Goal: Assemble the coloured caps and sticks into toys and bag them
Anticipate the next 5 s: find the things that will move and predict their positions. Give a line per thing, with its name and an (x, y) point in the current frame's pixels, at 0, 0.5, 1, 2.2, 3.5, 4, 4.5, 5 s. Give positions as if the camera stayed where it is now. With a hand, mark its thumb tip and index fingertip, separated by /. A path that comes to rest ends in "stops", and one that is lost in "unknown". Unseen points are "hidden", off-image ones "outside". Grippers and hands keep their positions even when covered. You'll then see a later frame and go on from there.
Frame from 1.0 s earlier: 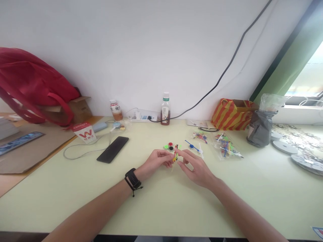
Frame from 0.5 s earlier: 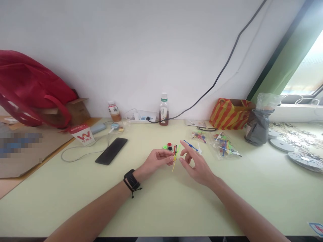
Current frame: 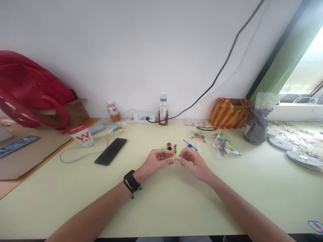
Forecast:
yellow cap-and-stick spinner: (175, 157) (176, 157) (195, 140) hidden (191, 147) stops
green cap: (165, 147) (165, 147) (165, 147) (167, 156) (168, 154) (171, 159) stops
left hand: (174, 161)/(175, 156) (176, 163)/(176, 157) (165, 151)/(165, 145) (170, 158)/(170, 155) (172, 158)/(172, 154) (172, 162)/(176, 159) (174, 163)/(176, 161) (174, 161)/(175, 159)
right hand: (179, 158)/(180, 161) (177, 160)/(176, 160) (197, 145)/(194, 144) (183, 153)/(178, 154) (185, 156)/(184, 160) (188, 153)/(185, 154) (184, 154)/(184, 155) (186, 150)/(183, 152)

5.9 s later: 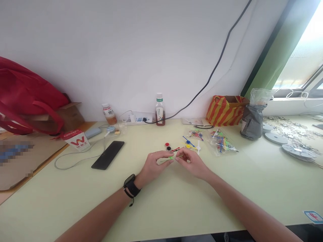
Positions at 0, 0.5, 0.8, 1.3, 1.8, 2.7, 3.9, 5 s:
green cap: (172, 158) (172, 160) (174, 159) (173, 155) (173, 156) (173, 157) (192, 140) hidden
green stick: (170, 159) (172, 160) (172, 164) (174, 160) (174, 161) (175, 160) (192, 138) hidden
left hand: (173, 161)/(175, 156) (174, 164)/(175, 160) (175, 163)/(177, 159) (173, 159)/(172, 154) (172, 159)/(172, 153) (173, 159)/(172, 154) (167, 157)/(169, 152) (169, 161)/(173, 159)
right hand: (176, 157)/(178, 159) (177, 155)/(177, 155) (178, 154)/(176, 153) (184, 153)/(178, 147) (181, 154)/(181, 163) (180, 154)/(179, 163) (195, 143)/(193, 142) (181, 158)/(176, 157)

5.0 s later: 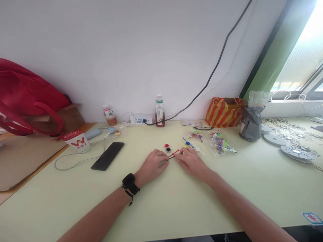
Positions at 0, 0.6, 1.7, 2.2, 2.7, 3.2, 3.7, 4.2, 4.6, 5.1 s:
black cap: (168, 149) (168, 149) (168, 149) (168, 149) (168, 149) (173, 162) (170, 161) stops
black stick: (173, 157) (177, 158) hidden (174, 149) (174, 151) (178, 158) (179, 149) (181, 155) (176, 160) (169, 161)
red stick: (174, 154) (166, 154) (163, 145) (164, 146) (166, 148) stops
left hand: (168, 163)/(172, 161) (157, 155)/(161, 154) (163, 158)/(166, 150) (165, 159)/(167, 153) (165, 161)/(167, 155) (170, 167)/(173, 153) (172, 165)/(173, 161) (175, 166)/(174, 157) (176, 165)/(178, 159) (176, 164)/(177, 157)
right hand: (181, 159)/(176, 158) (181, 159)/(176, 159) (181, 156)/(179, 157) (183, 153)/(179, 154) (182, 156)/(177, 156) (186, 156)/(186, 160) (182, 152)/(182, 156) (180, 152)/(182, 156) (177, 162)/(176, 161) (177, 159)/(176, 157)

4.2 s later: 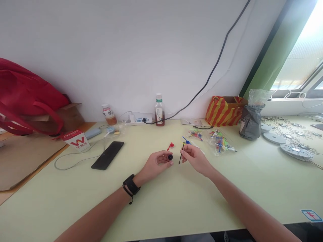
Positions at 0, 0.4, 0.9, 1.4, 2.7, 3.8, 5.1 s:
black stick: (181, 154) (176, 159) (169, 160) (168, 161) (174, 159) stops
left hand: (174, 165)/(174, 156) (176, 164)/(178, 158) (176, 163)/(177, 156) (174, 162)/(177, 157) (172, 159)/(172, 155) stops
right hand: (180, 151)/(182, 155) (177, 161)/(175, 160) (177, 158)/(175, 156) (176, 159)/(176, 159) (180, 156)/(175, 150) (177, 159)/(175, 148) (179, 158)/(177, 154)

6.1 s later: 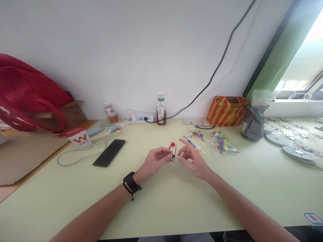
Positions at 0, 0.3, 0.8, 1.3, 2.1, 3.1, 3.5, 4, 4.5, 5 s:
black cap: (173, 156) (173, 156) (173, 156) (174, 156) (174, 156) (174, 157) (174, 159) (184, 153) hidden hidden
black stick: (175, 155) (174, 157) (175, 157) (175, 157) (176, 157) (176, 157) (173, 155) (184, 151) (181, 149) (180, 148)
left hand: (173, 157)/(173, 154) (173, 157)/(173, 153) (173, 157)/(173, 154) (173, 158)/(174, 153) (173, 158)/(175, 154) (173, 159)/(175, 155) (174, 158)/(175, 158) (166, 157)/(167, 155) (166, 155)/(166, 156) (164, 155)/(164, 157)
right hand: (179, 157)/(176, 150) (181, 155)/(189, 167) (177, 157)/(177, 155) (178, 155)/(182, 157) (178, 157)/(182, 157) (178, 158)/(182, 157) (178, 161)/(176, 160) (187, 154)/(187, 154) (185, 156)/(179, 151) (186, 157)/(180, 153)

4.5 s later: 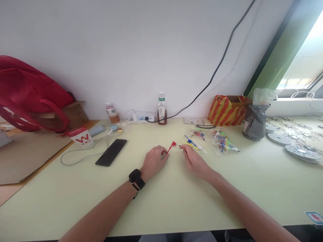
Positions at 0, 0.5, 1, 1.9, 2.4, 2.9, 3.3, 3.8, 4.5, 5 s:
red cap: (174, 144) (174, 144) (174, 144) (174, 144) (174, 144) (174, 144) (173, 145) (172, 156) stops
left hand: (167, 155)/(167, 156) (165, 154)/(165, 156) (162, 150)/(165, 149) (162, 150)/(164, 153) (162, 150)/(164, 152) (160, 148)/(163, 151) (159, 148)/(163, 150) (156, 146)/(159, 148) (166, 152)/(167, 153) (167, 157)/(172, 154)
right hand: (186, 156)/(180, 150) (187, 157)/(181, 152) (186, 157)/(180, 154) (185, 167)/(178, 159) (188, 168)/(180, 162) (188, 171)/(183, 165) (188, 169)/(184, 164) (185, 167)/(184, 164) (178, 157)/(175, 155) (180, 157)/(176, 159)

